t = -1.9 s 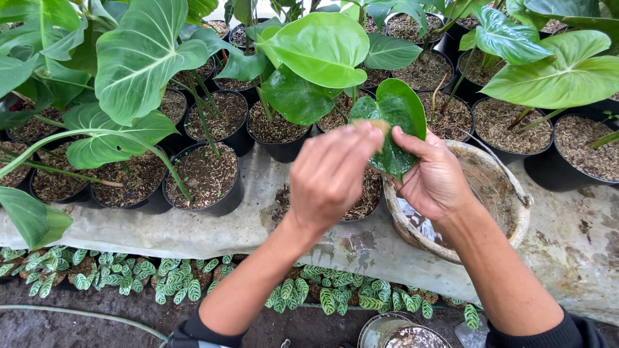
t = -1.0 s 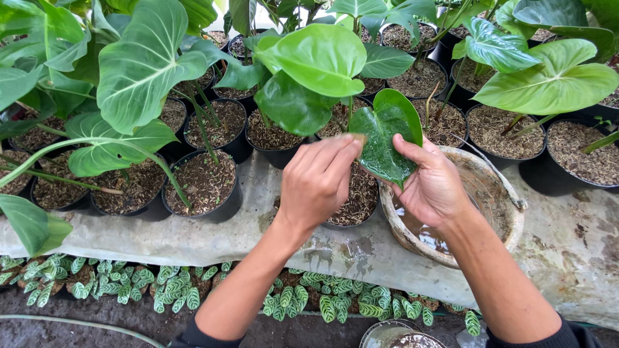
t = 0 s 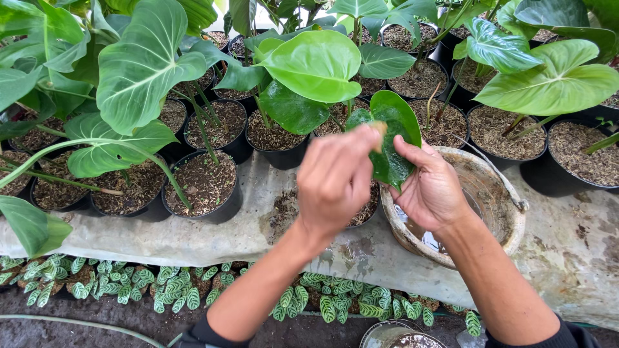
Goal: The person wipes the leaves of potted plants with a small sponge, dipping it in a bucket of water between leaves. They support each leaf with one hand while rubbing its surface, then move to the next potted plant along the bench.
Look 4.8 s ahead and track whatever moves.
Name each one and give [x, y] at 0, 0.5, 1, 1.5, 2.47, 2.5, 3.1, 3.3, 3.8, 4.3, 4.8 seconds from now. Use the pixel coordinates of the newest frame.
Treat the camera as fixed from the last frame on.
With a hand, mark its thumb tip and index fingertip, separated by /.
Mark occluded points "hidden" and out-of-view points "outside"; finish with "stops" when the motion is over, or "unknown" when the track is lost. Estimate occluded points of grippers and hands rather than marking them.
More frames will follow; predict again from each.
small tan sponge: [377, 129] [393, 156] [399, 174] [359, 139] [399, 184] [392, 171] [350, 118] [361, 117] [401, 174] [395, 154] [325, 183]
left hand: [361, 149]/[373, 131] [375, 171]/[390, 156] [391, 192]/[404, 178] [352, 160]/[363, 144] [381, 193]/[396, 182] [375, 186]/[390, 175] [343, 139]/[352, 121] [354, 145]/[366, 123] [381, 188]/[393, 175] [394, 180]/[409, 167] [319, 183]/[316, 165]
right hand: [401, 136]/[388, 126] [403, 137]/[391, 127] [408, 137]/[392, 131] [410, 134]/[384, 124] [413, 134]/[389, 131] [412, 133]/[391, 130] [410, 135]/[386, 129] [410, 136]/[383, 130] [411, 134]/[385, 134] [418, 134]/[387, 134] [431, 142]/[438, 100]

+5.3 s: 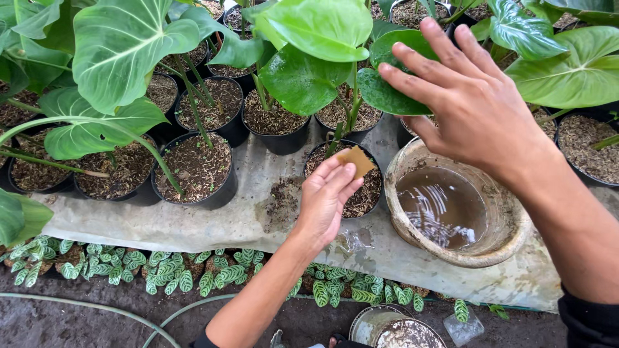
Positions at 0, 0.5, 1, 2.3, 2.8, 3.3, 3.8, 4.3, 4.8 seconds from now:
small tan sponge: [357, 161] [373, 98] hidden [386, 117] [429, 131] [418, 72] [377, 84] [432, 81] [433, 141]
left hand: [349, 166]/[350, 151] [373, 109]/[363, 90] [431, 147]/[439, 122] [379, 129]/[376, 115] [411, 138]/[415, 122] [408, 88]/[410, 75] [374, 100]/[371, 84] [423, 107]/[427, 92] [407, 150]/[420, 140]
right hand: [407, 123]/[386, 64] [414, 98]/[408, 86] [439, 86]/[424, 110] [444, 88]/[414, 92] [440, 86]/[412, 84] [437, 91]/[414, 69] [433, 89]/[413, 66] [446, 81]/[416, 90] [428, 95]/[409, 72]

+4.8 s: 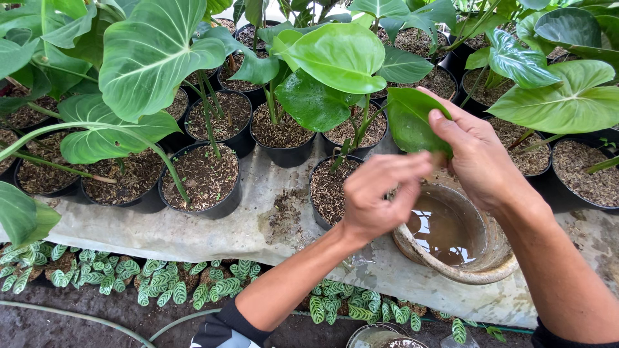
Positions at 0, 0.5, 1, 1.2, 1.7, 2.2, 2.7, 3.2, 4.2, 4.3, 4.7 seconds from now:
small tan sponge: [436, 159] [399, 98] [386, 117] [381, 125] [430, 190] [434, 202] [436, 212] [443, 216] [339, 162] [341, 167] [350, 161]
left hand: [411, 167]/[424, 158] [397, 112]/[395, 97] [421, 177]/[429, 168] [376, 140]/[376, 128] [420, 193]/[426, 185] [423, 229]/[427, 225] [422, 208]/[431, 206] [433, 214]/[433, 210] [335, 174]/[339, 166] [334, 180]/[338, 172] [342, 169]/[344, 156]
right hand: [431, 116]/[413, 94] [423, 123]/[408, 98] [420, 121]/[408, 103] [428, 119]/[408, 106] [418, 120]/[409, 99] [410, 144]/[425, 103] [437, 149]/[433, 126] [456, 180]/[449, 163] [359, 147]/[361, 131] [355, 150]/[356, 140] [363, 155]/[361, 144]

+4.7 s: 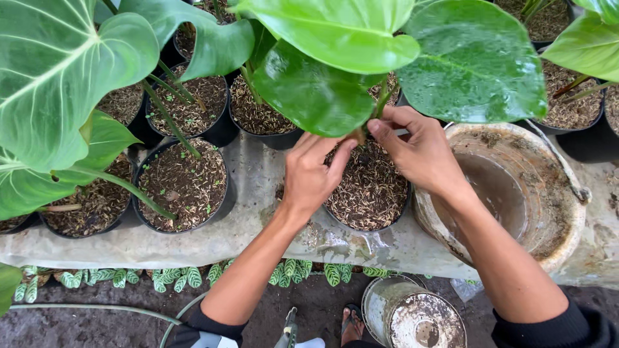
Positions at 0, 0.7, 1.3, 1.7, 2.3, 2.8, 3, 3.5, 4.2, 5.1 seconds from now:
small tan sponge: [357, 136] hidden hidden hidden [369, 109] [352, 120] [368, 118] [361, 100] hidden [361, 126]
left hand: [349, 146]/[349, 130] [335, 155]/[331, 143] [341, 141]/[338, 114] [338, 138]/[335, 125] [337, 137]/[335, 124] [334, 137]/[330, 125] [336, 138]/[333, 124] [337, 137]/[334, 126] [342, 137]/[338, 122] [339, 130]/[346, 118]
right hand: [373, 126]/[368, 112] [391, 147]/[393, 127] [380, 115]/[382, 100] [362, 117]/[364, 108] [366, 119]/[370, 102] [345, 129]/[351, 109] [366, 123]/[370, 106] [359, 112]/[354, 99] [370, 123]/[374, 100] [349, 132]/[357, 114]

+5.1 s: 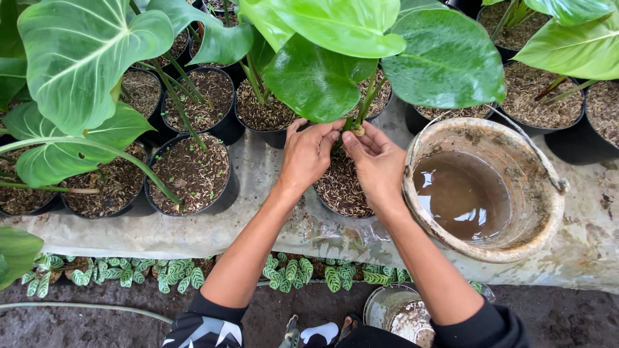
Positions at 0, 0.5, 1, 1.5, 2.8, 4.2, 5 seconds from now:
small tan sponge: [357, 129] [375, 125] [388, 117] [379, 112] [470, 164] [332, 144] [339, 130]
left hand: [336, 131]/[343, 121] [337, 131]/[346, 122] [338, 130]/[348, 122] [336, 131]/[346, 121] [350, 162]/[354, 145] [334, 147]/[331, 130] [338, 133]/[343, 113]
right hand: [345, 133]/[354, 117] [361, 132]/[378, 116] [375, 123]/[389, 102] [375, 123]/[375, 99] [460, 174]/[472, 158] [360, 124]/[359, 113] [361, 126]/[360, 112]

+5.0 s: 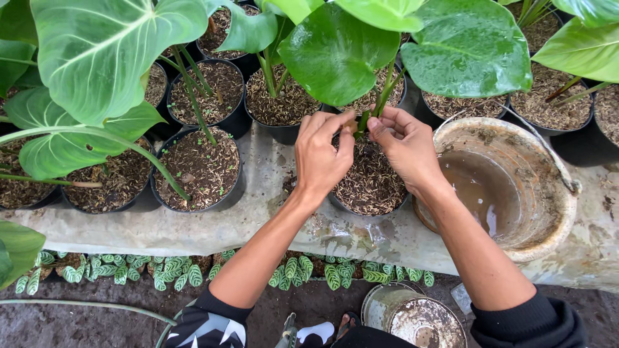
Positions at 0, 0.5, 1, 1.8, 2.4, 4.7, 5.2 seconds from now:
small tan sponge: [349, 127] [369, 121] [360, 119] [294, 198] [293, 189] hidden hidden
black pot with glossy heart-leaved plant: [368, 175] [368, 175] [368, 175] [368, 175] [361, 171] outside outside
left hand: [347, 129]/[354, 110] [360, 124]/[363, 108] [347, 120]/[349, 112] [295, 206]/[292, 193] [294, 193]/[292, 181] unknown
right hand: [370, 123]/[369, 109] [369, 125]/[368, 111] [365, 128]/[368, 110] [356, 227]/[352, 225] [344, 202]/[351, 202] outside outside

